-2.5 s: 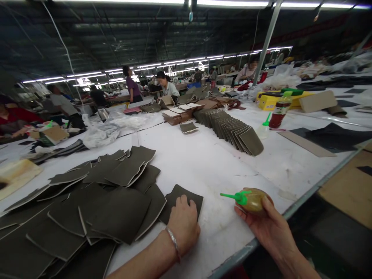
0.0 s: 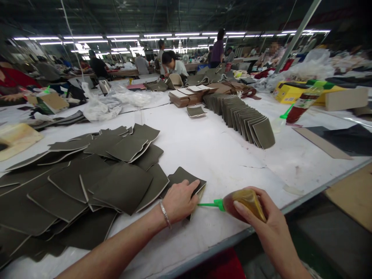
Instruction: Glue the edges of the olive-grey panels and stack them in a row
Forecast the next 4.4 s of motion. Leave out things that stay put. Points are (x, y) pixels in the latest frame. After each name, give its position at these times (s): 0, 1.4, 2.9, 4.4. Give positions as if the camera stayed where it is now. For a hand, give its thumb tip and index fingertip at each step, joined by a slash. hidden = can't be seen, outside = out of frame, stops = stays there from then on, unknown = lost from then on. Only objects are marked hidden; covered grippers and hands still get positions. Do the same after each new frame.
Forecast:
glue bottle with green nozzle: (242, 205) (241, 214) (247, 192) (244, 197)
right hand: (235, 204)/(242, 195) (238, 212)/(244, 196) (243, 191)/(250, 184) (239, 196)/(251, 187)

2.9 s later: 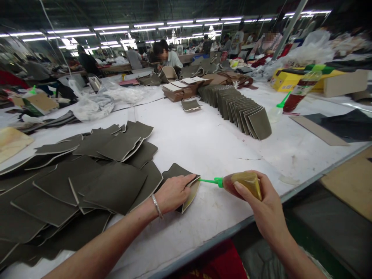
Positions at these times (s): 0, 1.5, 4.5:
olive-grey panel: (180, 185) (179, 185) (191, 106)
left hand: (187, 187)/(198, 177) (190, 189)/(197, 177) (206, 216)/(207, 202)

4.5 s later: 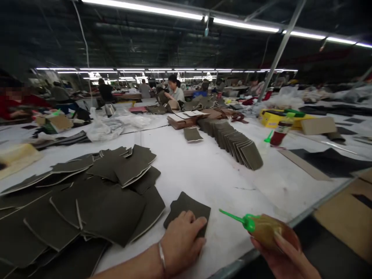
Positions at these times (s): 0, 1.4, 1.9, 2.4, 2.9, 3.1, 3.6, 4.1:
glue bottle with green nozzle: hidden (247, 226) (249, 228) (248, 231) (247, 240) (246, 251) (247, 251) (249, 242)
left hand: (204, 247)/(205, 232) (196, 222)/(203, 221) (199, 223)/(205, 218) (200, 226)/(205, 212) stops

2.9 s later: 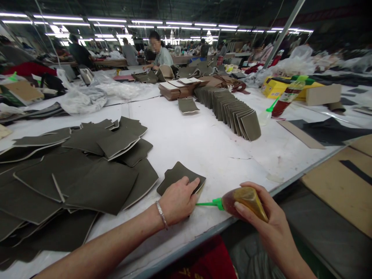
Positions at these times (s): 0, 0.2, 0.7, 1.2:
glue bottle with green nozzle: (244, 204) (241, 212) (242, 213) (245, 204)
right hand: (236, 204)/(241, 190) (236, 208)/(240, 191) (237, 212)/(241, 195) (240, 201)/(246, 186)

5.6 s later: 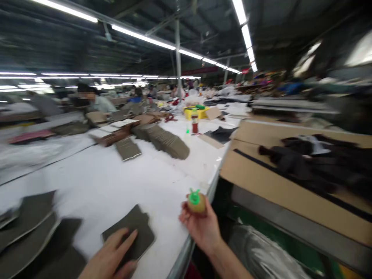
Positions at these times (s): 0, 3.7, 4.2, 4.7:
glue bottle with green nozzle: (196, 204) (181, 208) (173, 210) (173, 208)
olive-grey panel: (129, 235) hidden hidden (119, 237)
right hand: (203, 199)/(188, 200) (189, 202)/(171, 201) (176, 216)/(175, 199) (167, 213)/(175, 195)

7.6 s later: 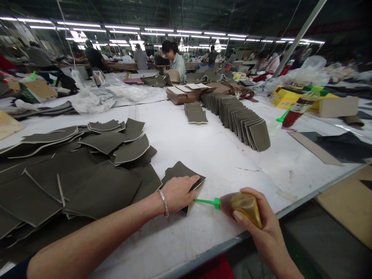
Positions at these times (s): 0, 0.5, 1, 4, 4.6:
glue bottle with green nozzle: (239, 208) (248, 194) (247, 196) hidden (282, 215)
olive-grey panel: (183, 184) (184, 183) (184, 183) (200, 114) (200, 114)
olive-grey panel: (134, 129) (134, 129) (134, 129) (135, 126) (187, 197)
left hand: (194, 191)/(201, 179) (193, 190)/(202, 181) (193, 189)/(202, 181) (145, 126)/(142, 127) (191, 222)/(191, 218)
right hand: (236, 210)/(243, 193) (242, 196)/(253, 181) (242, 197)/(253, 184) unknown

